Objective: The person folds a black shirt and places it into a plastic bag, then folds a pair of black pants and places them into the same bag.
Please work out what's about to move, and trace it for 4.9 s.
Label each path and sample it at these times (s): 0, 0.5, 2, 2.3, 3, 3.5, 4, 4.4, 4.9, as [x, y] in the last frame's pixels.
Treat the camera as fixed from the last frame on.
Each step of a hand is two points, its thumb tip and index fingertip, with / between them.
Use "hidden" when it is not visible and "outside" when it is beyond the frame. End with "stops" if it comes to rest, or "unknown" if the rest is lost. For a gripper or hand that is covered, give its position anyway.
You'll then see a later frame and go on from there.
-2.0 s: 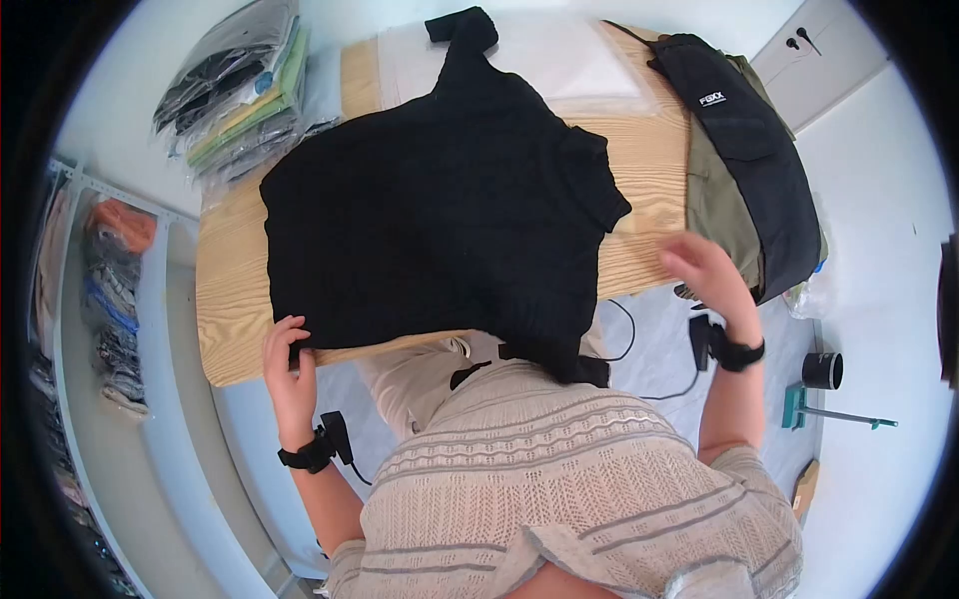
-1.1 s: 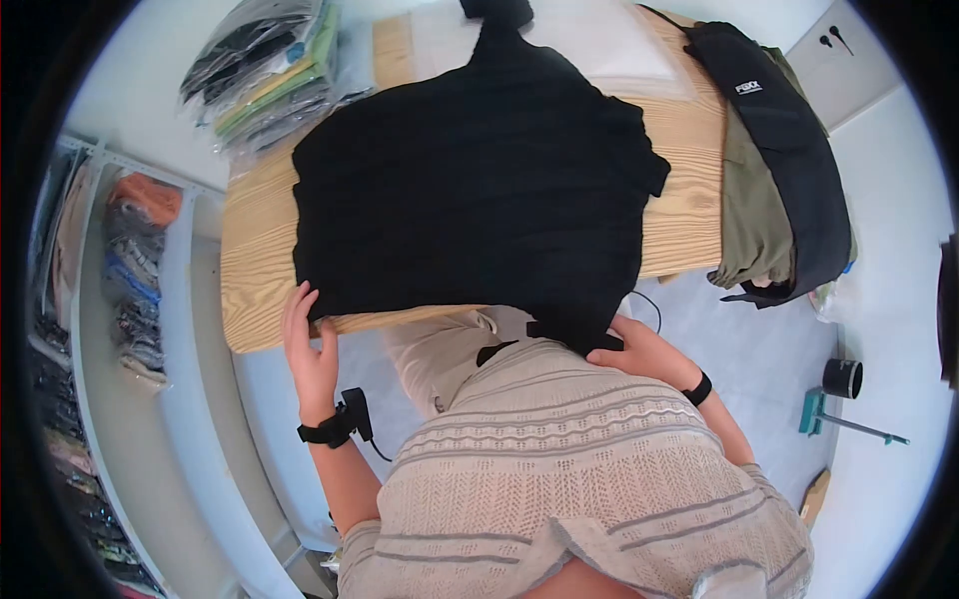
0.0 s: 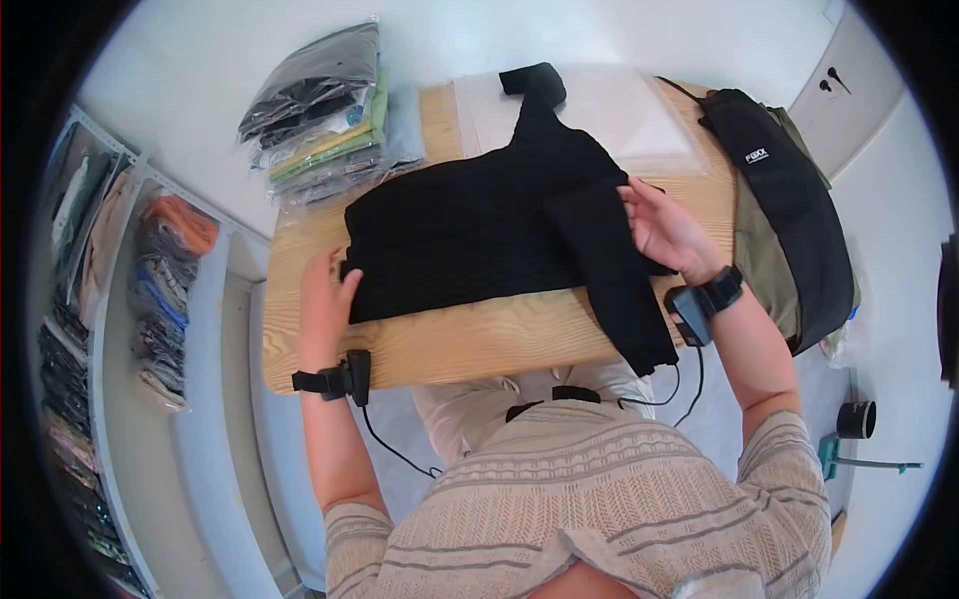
black turtleneck shirt: [494, 225] [526, 225] [542, 225] [537, 224] [518, 242] [538, 254] [530, 260] [528, 250] [529, 277]
left hand: [353, 274]/[344, 256] [540, 330]/[556, 298] [401, 284]/[423, 259] [376, 305]/[404, 265] [410, 359]/[410, 292] [271, 194]/[282, 181] [394, 245]/[392, 213] [373, 238]/[380, 213] [402, 291]/[419, 265]
right hand: [632, 182]/[614, 191] [671, 223]/[658, 205] [649, 271]/[660, 249] [656, 272]/[655, 246] [675, 291]/[637, 263] [679, 140]/[674, 145] [530, 107]/[556, 99] [592, 56]/[576, 54] [612, 261]/[588, 207]

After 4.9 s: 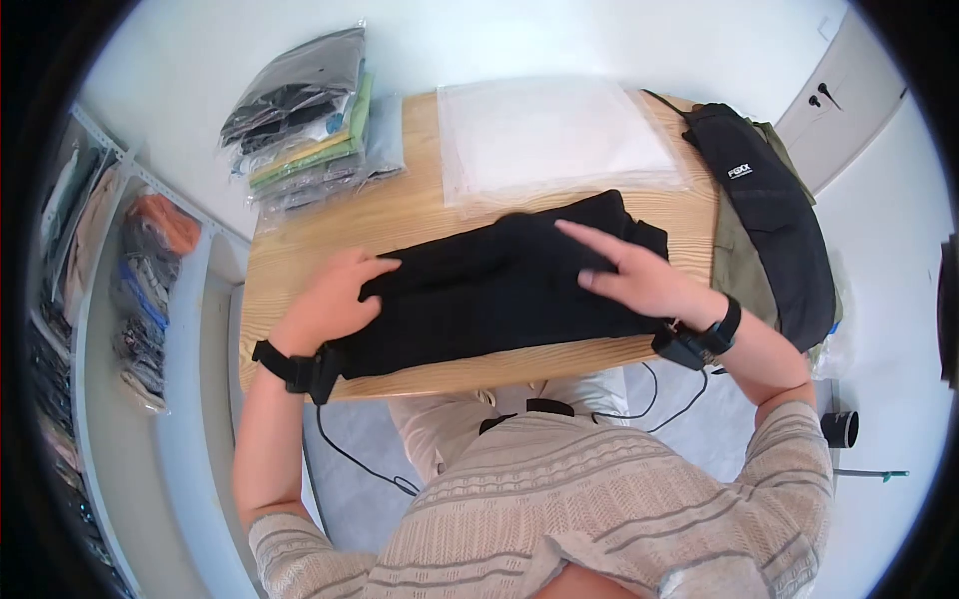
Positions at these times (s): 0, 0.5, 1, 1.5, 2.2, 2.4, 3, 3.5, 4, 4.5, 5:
black turtleneck shirt: [502, 292] [535, 279] [526, 278] [525, 279] [527, 286] [524, 288] [529, 281] [534, 285] [532, 285] [527, 283] [516, 287]
left hand: [374, 304]/[391, 279] [491, 302]/[517, 279] [487, 415]/[507, 375] [433, 361]/[441, 304] [499, 453]/[530, 435] [509, 454]/[553, 433] [556, 368]/[615, 348] [580, 400]/[612, 347] [558, 386]/[581, 347] [406, 274]/[412, 263] [366, 268]/[375, 278]
right hand: [584, 281]/[562, 225] [651, 237]/[606, 210] [633, 242]/[609, 223] [634, 244]/[610, 219] [647, 248]/[615, 231] [622, 350]/[572, 296] [625, 321]/[597, 302] [634, 236]/[610, 192] [633, 217]/[621, 206] [636, 233]/[618, 218] [612, 216]/[615, 215]

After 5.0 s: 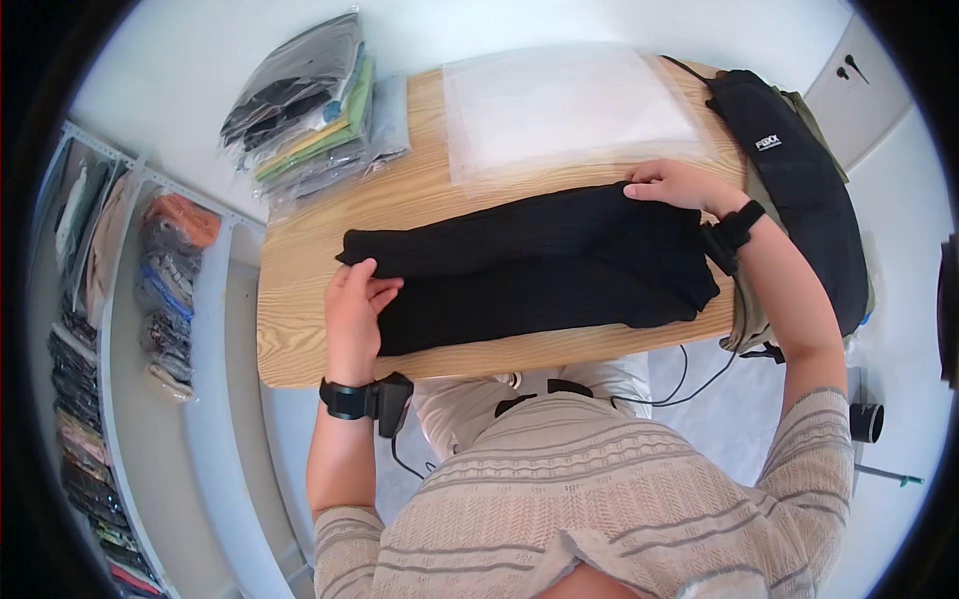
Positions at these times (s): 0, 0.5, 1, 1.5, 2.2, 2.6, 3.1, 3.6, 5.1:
black turtleneck shirt: [527, 267] [530, 268] [533, 265] [530, 263] [530, 270] [519, 270] [515, 267] [518, 268] [634, 255]
left hand: [365, 256]/[377, 264] [386, 269]/[382, 246] [399, 252]/[395, 215] [419, 275]/[415, 242] [372, 266]/[384, 248] [367, 272]/[377, 243] [371, 290]/[377, 275] [367, 300]/[346, 285] [617, 215]/[618, 190]
right hand: [627, 191]/[632, 189] [617, 193]/[624, 184] [615, 197]/[629, 186] [517, 307]/[523, 249] [518, 309]/[527, 263] [516, 310]/[524, 265] [516, 310]/[524, 265] [483, 312]/[486, 263] [623, 245]/[579, 236]

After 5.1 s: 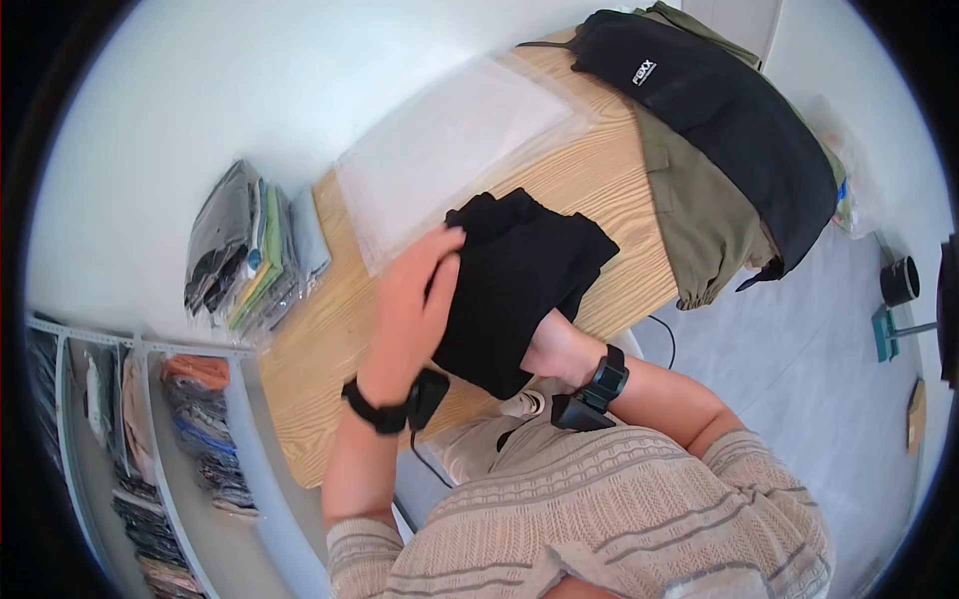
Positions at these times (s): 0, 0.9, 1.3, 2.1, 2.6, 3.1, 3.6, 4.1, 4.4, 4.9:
black turtleneck shirt: [509, 282] [494, 277] [490, 280] [485, 275] [485, 277] [480, 273] [482, 266] [493, 264] stops
left hand: [457, 265]/[459, 235] [515, 311]/[480, 261] [534, 282]/[475, 253] [482, 269]/[449, 231] [536, 297]/[505, 248] [501, 279]/[469, 247] [472, 286]/[441, 244] unknown
right hand: [502, 275]/[463, 284] [536, 284]/[534, 292] [537, 263]/[532, 272] [530, 254]/[519, 245] [558, 227]/[556, 211] [522, 293]/[517, 269] [507, 317]/[488, 305] [525, 327]/[503, 302] [520, 244]/[520, 214] [552, 239]/[553, 212]

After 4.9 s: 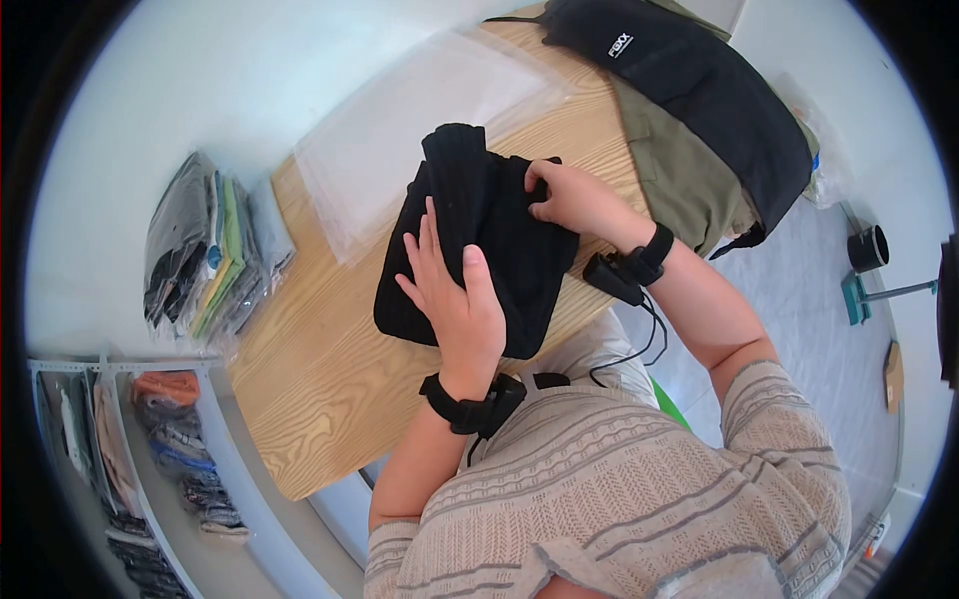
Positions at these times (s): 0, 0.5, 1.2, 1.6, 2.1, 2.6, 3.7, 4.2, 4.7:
black turtleneck shirt: [479, 243] [470, 248] [457, 256] [461, 302] [465, 331] [462, 333] [565, 243] [624, 224] [617, 225]
right hand: [536, 210]/[535, 183] [592, 168]/[574, 128] [554, 307]/[489, 256] [560, 324]/[503, 297] [522, 308]/[471, 301] [522, 329]/[468, 306] [614, 207]/[537, 216] [664, 209]/[619, 197] [662, 206]/[611, 197]

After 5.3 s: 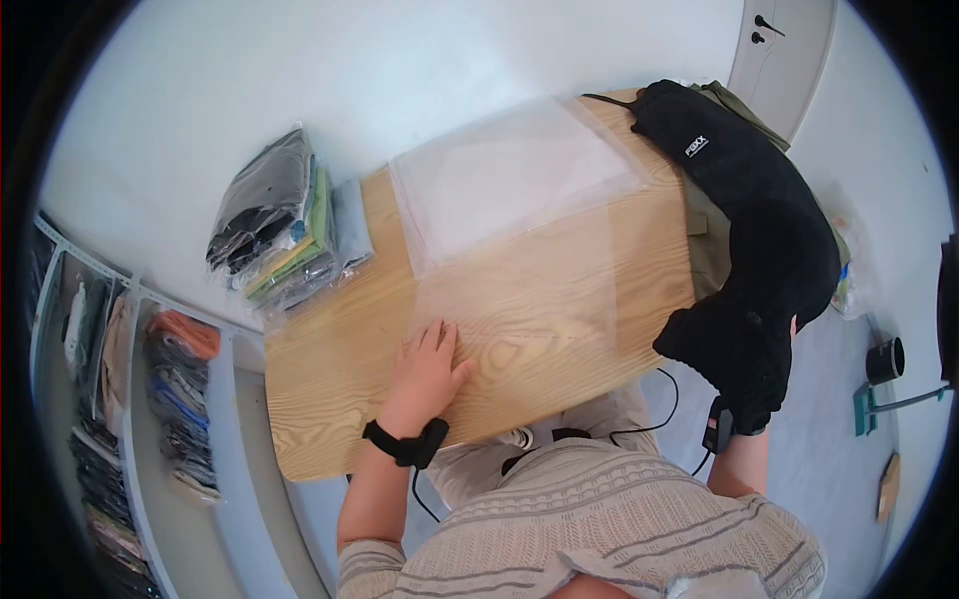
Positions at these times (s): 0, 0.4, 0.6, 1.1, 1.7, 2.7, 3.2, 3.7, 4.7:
black turtleneck shirt: [754, 307] [740, 308] [740, 315] [722, 320] [587, 340] [523, 313] [523, 262] [538, 264] [483, 292]
clear plastic bag: [514, 270] [515, 256] [516, 254] [508, 247] [476, 241] [417, 250] [482, 245] [555, 243] [492, 316]
left hand: [469, 363]/[453, 330] [510, 390]/[507, 351] [514, 387]/[511, 347] [490, 359]/[488, 323] [479, 333]/[486, 281] [553, 372]/[593, 342] [549, 400]/[577, 374] [504, 393]/[502, 388] [494, 463]/[483, 470]
right hand: [793, 313]/[763, 283] [776, 305]/[746, 278] [778, 310]/[744, 283] [761, 305]/[729, 286] [627, 380]/[607, 324] [547, 339]/[531, 296] [518, 306]/[550, 244] [534, 276]/[551, 245] [487, 349]/[489, 290]

